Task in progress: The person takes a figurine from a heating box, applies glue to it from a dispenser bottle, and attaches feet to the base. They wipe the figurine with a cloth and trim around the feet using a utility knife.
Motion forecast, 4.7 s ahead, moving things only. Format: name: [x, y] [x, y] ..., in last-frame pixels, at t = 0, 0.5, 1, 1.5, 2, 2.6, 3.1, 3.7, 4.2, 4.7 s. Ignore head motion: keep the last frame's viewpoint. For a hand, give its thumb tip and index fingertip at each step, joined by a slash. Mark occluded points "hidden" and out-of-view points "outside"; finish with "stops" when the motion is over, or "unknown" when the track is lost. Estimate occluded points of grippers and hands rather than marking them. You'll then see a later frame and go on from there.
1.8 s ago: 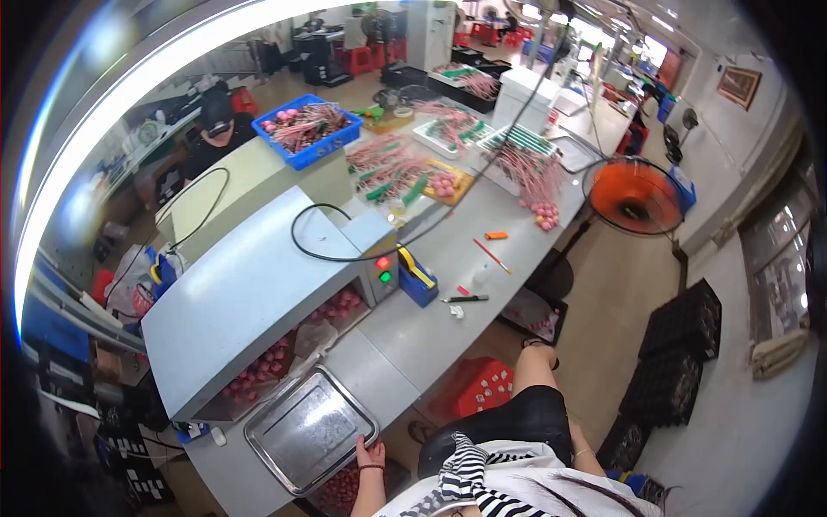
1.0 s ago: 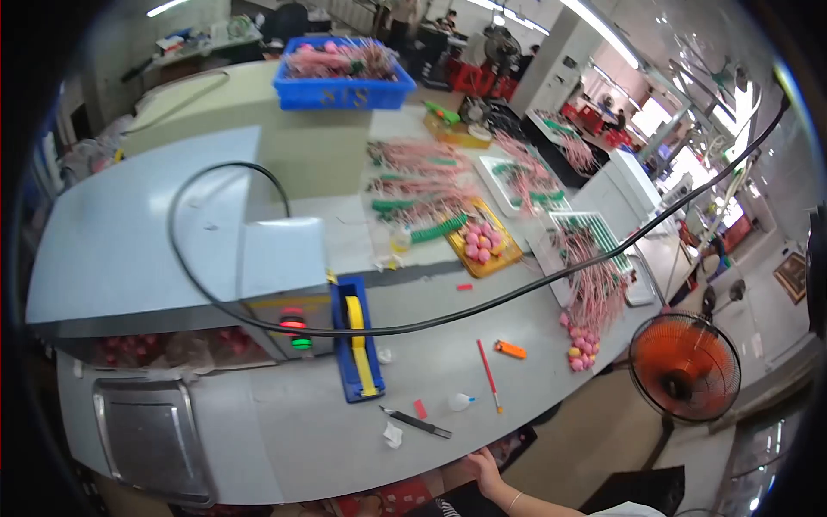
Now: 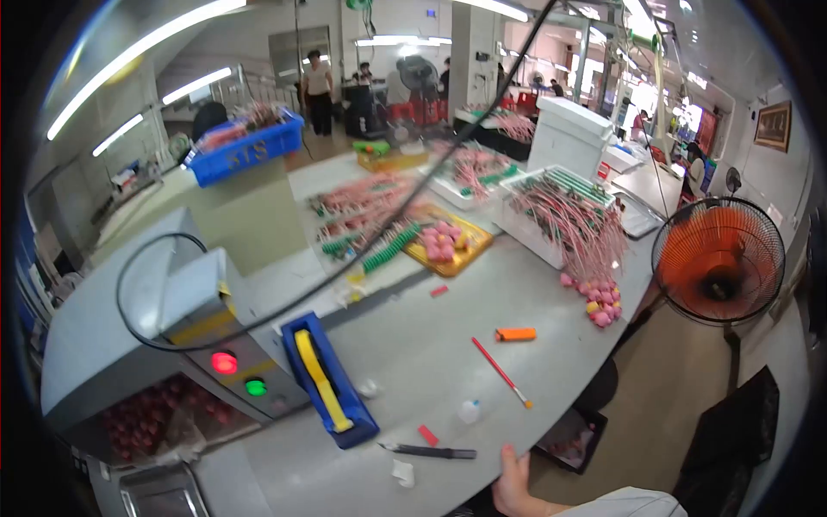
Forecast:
white paper liner sheet: [184, 437] [184, 437] [184, 437] [184, 437] [188, 432] [176, 417] [175, 439] stops
left hand: [362, 418]/[362, 419] [370, 500]/[369, 499] outside outside [182, 447]/[176, 431] [161, 426]/[157, 406] [168, 420]/[161, 415] [151, 395]/[133, 393] [184, 353]/[170, 343] [211, 370]/[202, 353]
right hand: [506, 448]/[513, 434] [509, 448]/[512, 433] [508, 449]/[512, 429] [507, 447]/[496, 431] [508, 448]/[492, 433] stops

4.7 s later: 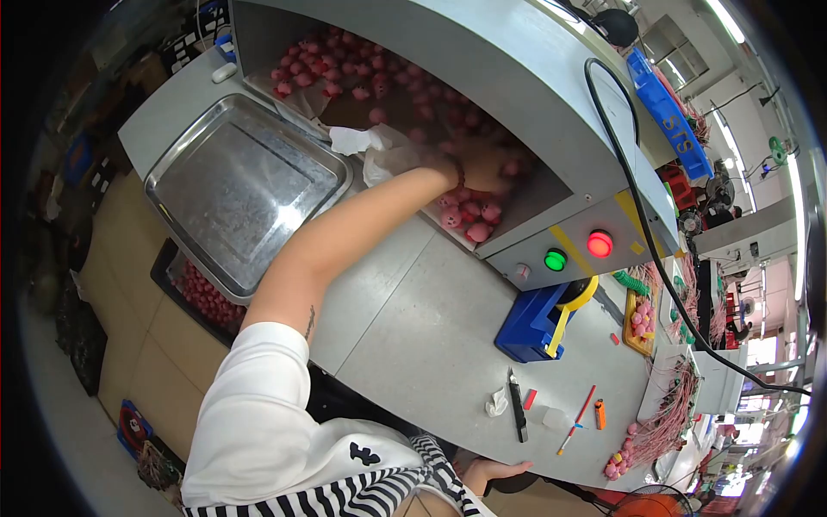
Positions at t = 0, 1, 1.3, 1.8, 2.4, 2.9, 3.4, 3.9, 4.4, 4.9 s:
pink figurine with red feet: hidden [373, 394] [462, 415] [483, 419] [479, 434] [472, 445] [471, 444] [468, 440] [470, 439] [470, 433]
left hand: [509, 179]/[515, 160] [383, 362]/[380, 397] [459, 428]/[475, 402] [477, 424]/[488, 405] [476, 442]/[491, 421] [462, 442]/[474, 439] [462, 441]/[472, 441] [460, 437]/[471, 439] [464, 440]/[469, 439] [467, 451]/[472, 427]
right hand: [533, 464]/[529, 436] [530, 465]/[532, 450] [530, 466]/[531, 455] [473, 433]/[503, 409] [484, 436]/[491, 423] [465, 447]/[468, 419] [470, 445]/[469, 427] [460, 446]/[463, 426] [469, 445]/[466, 428] [472, 440]/[467, 408]

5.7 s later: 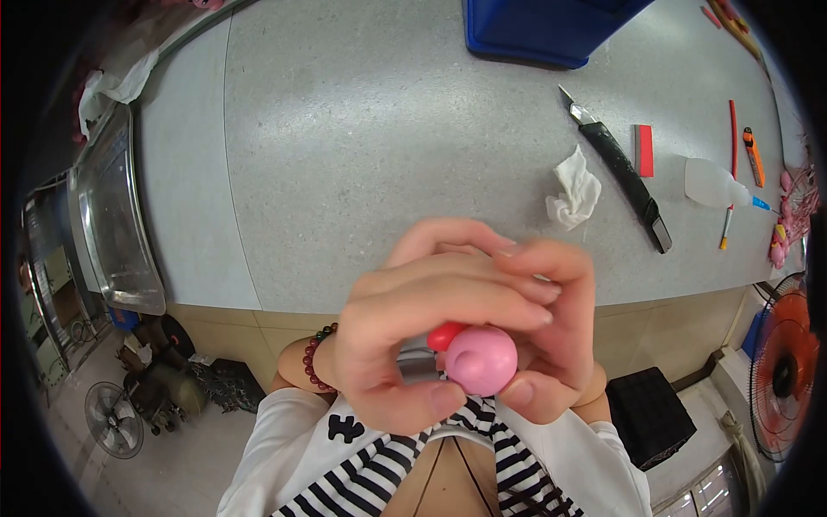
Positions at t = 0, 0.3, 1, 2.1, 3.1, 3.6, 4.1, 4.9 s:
pink figurine with red feet: [479, 358] [480, 356] [485, 348] [461, 302] [438, 312] [436, 307] [455, 300] [457, 305]
glue bottle with blue nozzle: [716, 186] [716, 186] [716, 186] [716, 186] [637, 290] [656, 338] [603, 342] [599, 339]
left hand: [473, 394]/[513, 325] [481, 377]/[512, 341] [494, 358]/[516, 340] [432, 306]/[487, 301] [445, 308]/[480, 319] [437, 311]/[482, 302] [460, 318]/[494, 270] [459, 308]/[497, 272]
right hand: [502, 406]/[507, 227] [517, 411]/[552, 240] [482, 417]/[544, 298] [748, 292]/[772, 270] [653, 339]/[653, 217] [636, 414]/[681, 316] [624, 411]/[584, 323] [621, 403]/[579, 319]

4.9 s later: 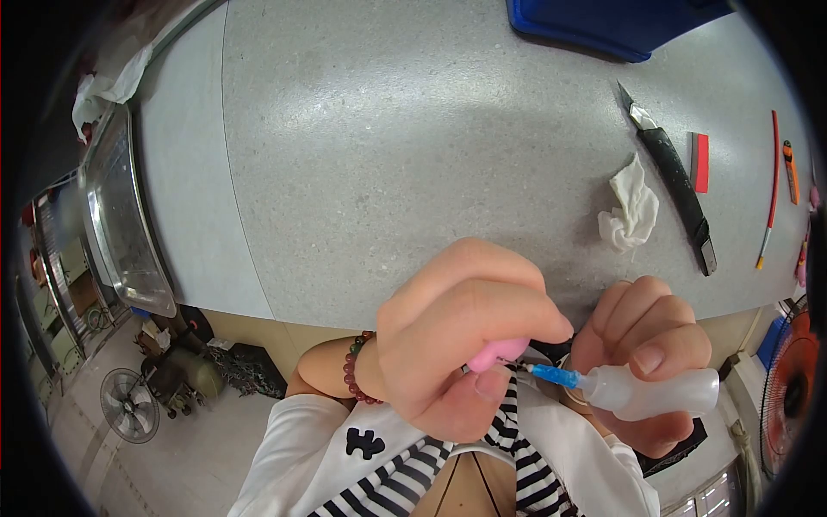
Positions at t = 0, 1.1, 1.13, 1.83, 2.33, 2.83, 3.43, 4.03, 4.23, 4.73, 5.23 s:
pink figurine with red feet: [498, 350] [495, 350] [495, 350] [497, 348] [498, 349] [487, 346] [463, 364] [462, 375] [460, 374] [468, 362] [495, 348]
glue bottle with blue nozzle: [646, 392] [644, 393] [644, 393] [645, 391] [645, 391] [678, 390] [684, 386] [780, 202] stops
small crumpled white cloth: [628, 206] [628, 206] [628, 206] [628, 206] [628, 206] [628, 206] [628, 206] [628, 206] [628, 206] [618, 374] [526, 435]
left hand: [499, 353]/[548, 313] [516, 406]/[538, 327] [516, 406]/[538, 326] [516, 407]/[538, 326] [516, 404]/[537, 324] [497, 367]/[534, 331] [473, 371]/[504, 369] [466, 391]/[500, 371] [477, 391]/[503, 372] [457, 371]/[498, 372] [482, 347]/[528, 342]
right hand: [657, 466]/[631, 373] [659, 465]/[628, 374] [659, 465]/[628, 374] [663, 461]/[628, 369] [664, 466]/[630, 370] [709, 440]/[683, 380] [716, 428]/[693, 371] [776, 205]/[803, 194] unknown

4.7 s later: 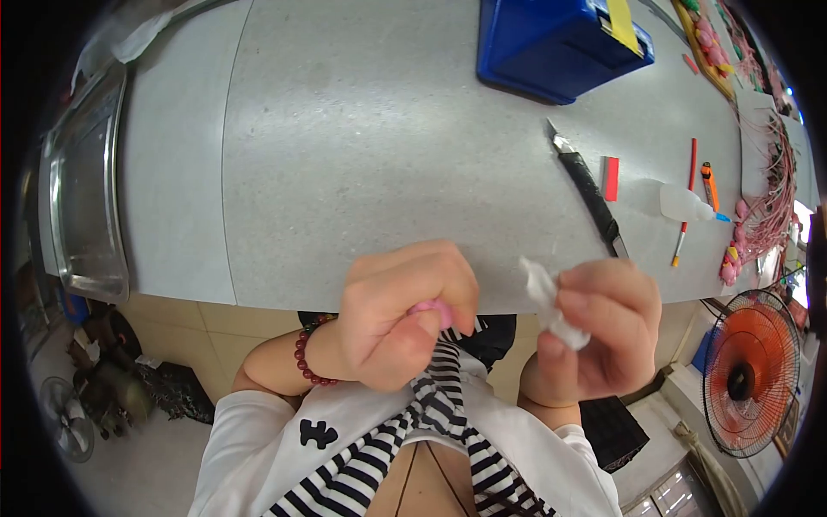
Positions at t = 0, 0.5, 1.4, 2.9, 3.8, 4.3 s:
pink figurine with red feet: [433, 313] [453, 302] [459, 282] [506, 321] [508, 324] [513, 320]
small crumpled white cloth: [552, 304] [488, 353] [528, 273] [555, 193] stops
left hand: [425, 320]/[457, 320] [442, 303]/[479, 294] [452, 310]/[462, 222] [508, 353]/[478, 343] [513, 358]/[480, 350] [521, 354]/[488, 346]
right hand: [533, 315]/[570, 291] [479, 353]/[505, 357] [508, 302]/[535, 272] [539, 364]/[486, 305] [537, 369]/[487, 302] [527, 361]/[490, 301]

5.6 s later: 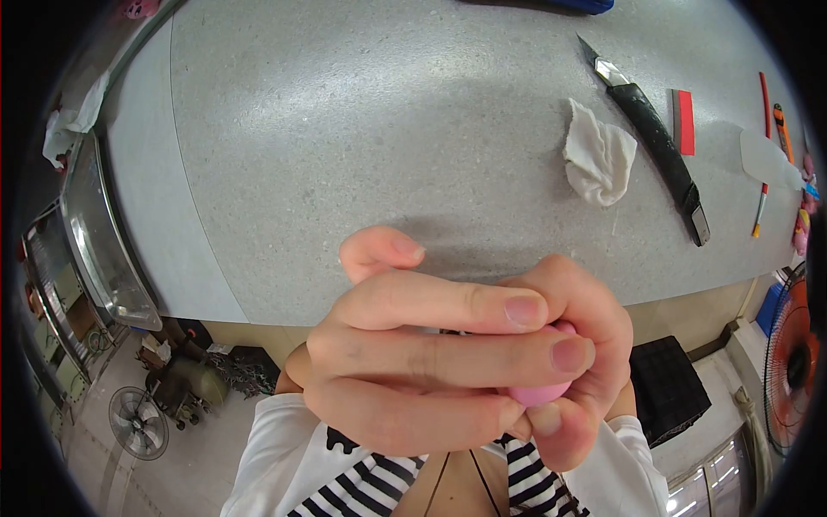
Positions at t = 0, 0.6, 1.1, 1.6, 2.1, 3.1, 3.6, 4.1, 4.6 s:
pink figurine with red feet: [541, 372] [543, 371] [540, 369] [529, 363] [504, 363] [498, 366] stops
left hand: [562, 399]/[495, 406] [564, 379]/[497, 403] [555, 393]/[492, 408] [516, 421]/[464, 376] [478, 395]/[422, 351] [474, 402]/[412, 374] [461, 405]/[424, 359] [482, 407]/[411, 361] [469, 403]/[403, 368]
right hand: [556, 459]/[512, 340] [512, 399]/[515, 349] [510, 403]/[516, 345] [488, 420]/[501, 313] [462, 421]/[486, 303] [436, 408]/[473, 321] [447, 426]/[489, 310] [445, 414]/[479, 314] [439, 409]/[471, 317]

